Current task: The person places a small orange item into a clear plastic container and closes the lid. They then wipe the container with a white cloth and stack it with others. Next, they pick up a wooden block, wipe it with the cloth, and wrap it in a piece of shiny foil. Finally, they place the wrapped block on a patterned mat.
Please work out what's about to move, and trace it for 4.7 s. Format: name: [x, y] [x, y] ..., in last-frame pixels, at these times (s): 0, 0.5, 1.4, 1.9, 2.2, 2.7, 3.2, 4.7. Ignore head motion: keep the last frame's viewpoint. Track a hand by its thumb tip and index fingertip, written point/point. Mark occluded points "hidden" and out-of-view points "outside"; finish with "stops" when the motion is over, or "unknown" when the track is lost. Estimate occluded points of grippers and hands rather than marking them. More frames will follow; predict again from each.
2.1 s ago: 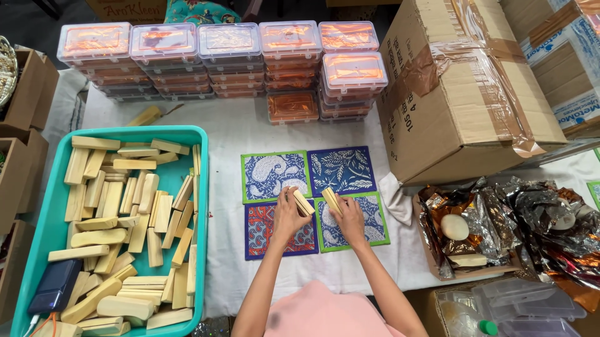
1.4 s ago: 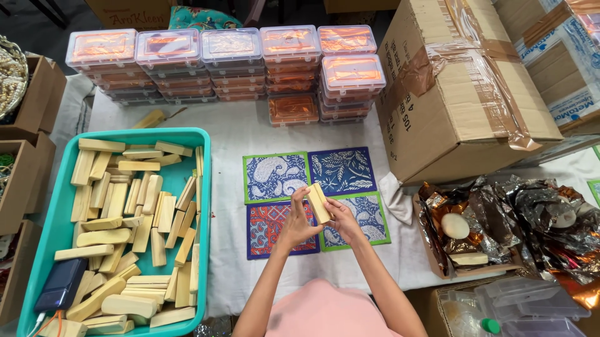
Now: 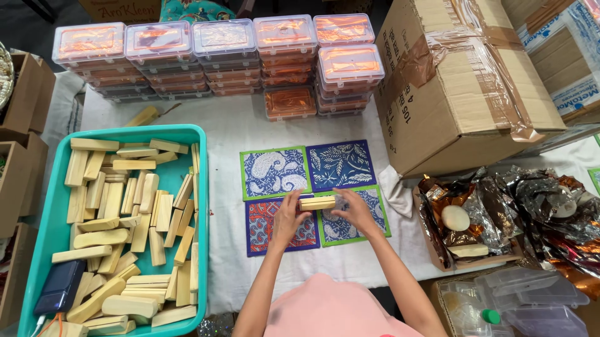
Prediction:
left hand: [309, 213]/[300, 191] [305, 250]/[286, 215] [305, 248]/[297, 218] [312, 216]/[309, 191] [313, 209]/[318, 194] [314, 207]/[318, 193] [310, 212]/[308, 194] [305, 210]/[303, 194]
right hand: [332, 214]/[332, 191] [371, 212]/[380, 200] [370, 209]/[377, 200] [356, 221]/[367, 205] [340, 246]/[341, 224] [339, 242]/[341, 222] [327, 209]/[322, 192] [323, 213]/[322, 187]

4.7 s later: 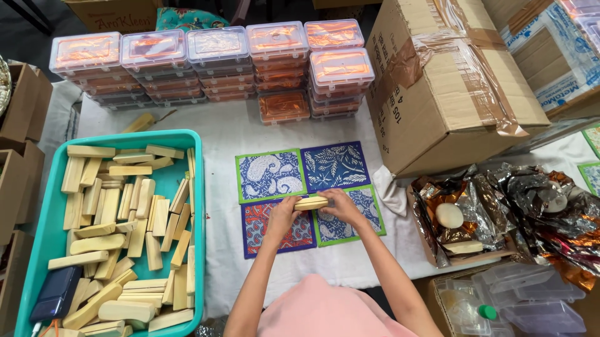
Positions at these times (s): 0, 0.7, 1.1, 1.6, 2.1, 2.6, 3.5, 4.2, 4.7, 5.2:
orange and silver foil sheet: [441, 195] [441, 195] [441, 195] [441, 195] [441, 195] [450, 196] [452, 186] [329, 202] [326, 208] [331, 204]
round white stone: [449, 215] [449, 215] [449, 215] [445, 208] [464, 208] [476, 219] [452, 214] [453, 219] stops
left hand: [301, 212]/[300, 196] [332, 218]/[329, 204] [355, 214]/[351, 197] [420, 211]/[420, 204] [428, 226]/[425, 219] [426, 213]/[427, 207] [426, 199]/[422, 189] [320, 205]/[298, 198] [356, 236]/[368, 218] [343, 239]/[316, 212]
right hand: [320, 215]/[318, 189] [373, 232]/[374, 221] [471, 219]/[473, 214] [434, 215]/[449, 198] [450, 214]/[467, 196] [464, 224]/[482, 207] [441, 223]/[455, 201] [435, 211]/[437, 202] [363, 213]/[351, 212] [353, 213]/[347, 207]

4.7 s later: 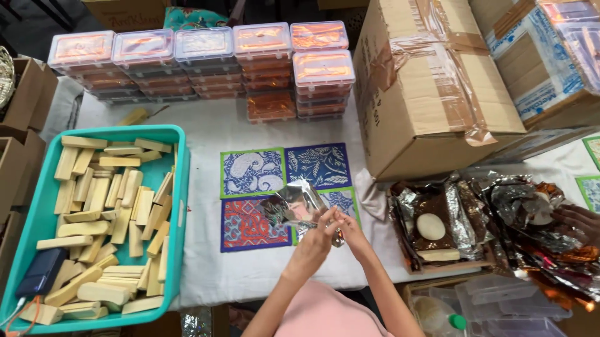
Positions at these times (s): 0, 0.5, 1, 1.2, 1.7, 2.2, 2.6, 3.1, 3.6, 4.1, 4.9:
stack of pale wooden blocks: [285, 196] [285, 196] [285, 196] hidden hidden hidden [288, 202] [328, 218] [292, 203] [264, 215] [290, 201]
orange and silver foil sheet: [298, 206] [305, 202] [308, 203] [305, 198] [305, 193] [274, 192] [245, 190] [281, 185] [275, 192] [287, 183] [280, 182]
left hand: [324, 235]/[336, 218] [311, 237]/[286, 209] [285, 218]/[270, 207] [278, 218]/[270, 209] [288, 224]/[297, 209] [264, 219]/[267, 203] [264, 214]/[262, 207] [290, 218]/[293, 209] [300, 235]/[299, 216] [295, 236]/[293, 220] [272, 222]/[270, 215]
right hand: [339, 214]/[329, 212] [328, 213]/[324, 206] [326, 204]/[325, 200] [324, 202]/[323, 199] [322, 200]/[324, 200] [306, 202]/[316, 184] [297, 213]/[293, 194] [325, 229]/[331, 212] [295, 213]/[297, 195] [270, 226]/[267, 208] [295, 210]/[294, 194]

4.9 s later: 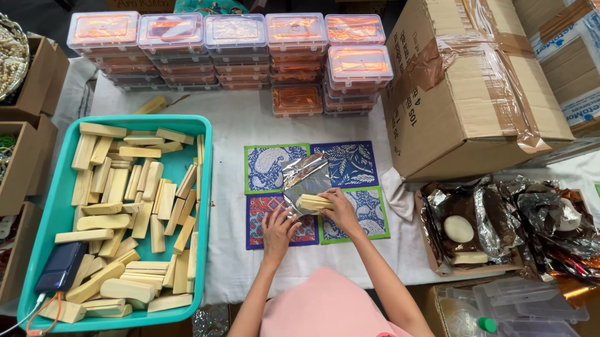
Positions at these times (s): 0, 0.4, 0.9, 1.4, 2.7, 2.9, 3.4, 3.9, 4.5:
left hand: [298, 223]/[294, 215] [286, 211]/[285, 206] [304, 218]/[301, 203] [306, 220]/[300, 202] [304, 226]/[302, 222] [303, 223]/[300, 219] [309, 222]/[305, 205] [305, 220]/[304, 208] [320, 228]/[318, 211]
right hand: [321, 212]/[320, 195] [314, 217]/[311, 200] [319, 223]/[313, 199] [322, 219]/[318, 197] [324, 220]/[319, 198] [325, 218]/[319, 197] [323, 219]/[320, 197] [324, 222]/[322, 206] [324, 219]/[323, 207]

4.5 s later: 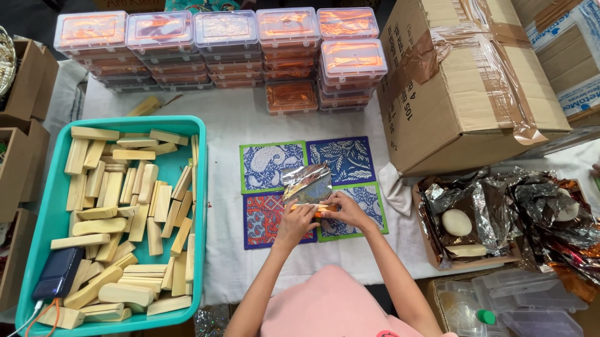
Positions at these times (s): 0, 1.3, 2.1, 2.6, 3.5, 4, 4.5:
left hand: [318, 224]/[316, 207] [307, 214]/[309, 196] [303, 211]/[301, 189] [303, 215]/[298, 196] [285, 205]/[274, 196] [273, 199]/[254, 191] [304, 215]/[305, 194]
right hand: [321, 216]/[321, 203] [319, 212]/[314, 194] [318, 207]/[313, 187] [318, 212]/[316, 193] stops

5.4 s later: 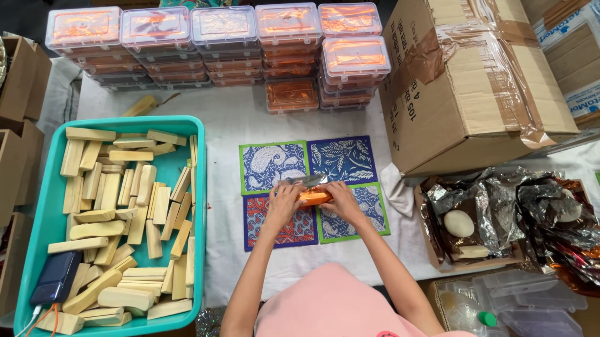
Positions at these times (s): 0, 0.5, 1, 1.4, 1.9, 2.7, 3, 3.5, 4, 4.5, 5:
orange and silver foil sheet: [310, 194] [308, 197] [307, 204] [312, 215] [309, 215] [317, 218] [319, 220] [322, 219] [315, 227] [265, 167] [252, 157]
left hand: [305, 201]/[303, 189] [307, 211]/[298, 189] [310, 208]/[304, 199] [307, 214]/[315, 215] [303, 215]/[312, 215] [319, 226]/[314, 212] [321, 230]/[313, 208] [323, 237]/[313, 215] [311, 237]/[307, 226] [263, 180]/[255, 175] [244, 163]/[242, 161]
right hand: [321, 208]/[319, 188] [319, 206]/[317, 189] [329, 195]/[337, 176] [332, 188]/[324, 184] [340, 194]/[342, 188] [321, 213]/[319, 203] [327, 217]/[322, 204] [332, 214]/[326, 204] [327, 215]/[324, 210] [334, 216]/[341, 202] [334, 215]/[342, 202]

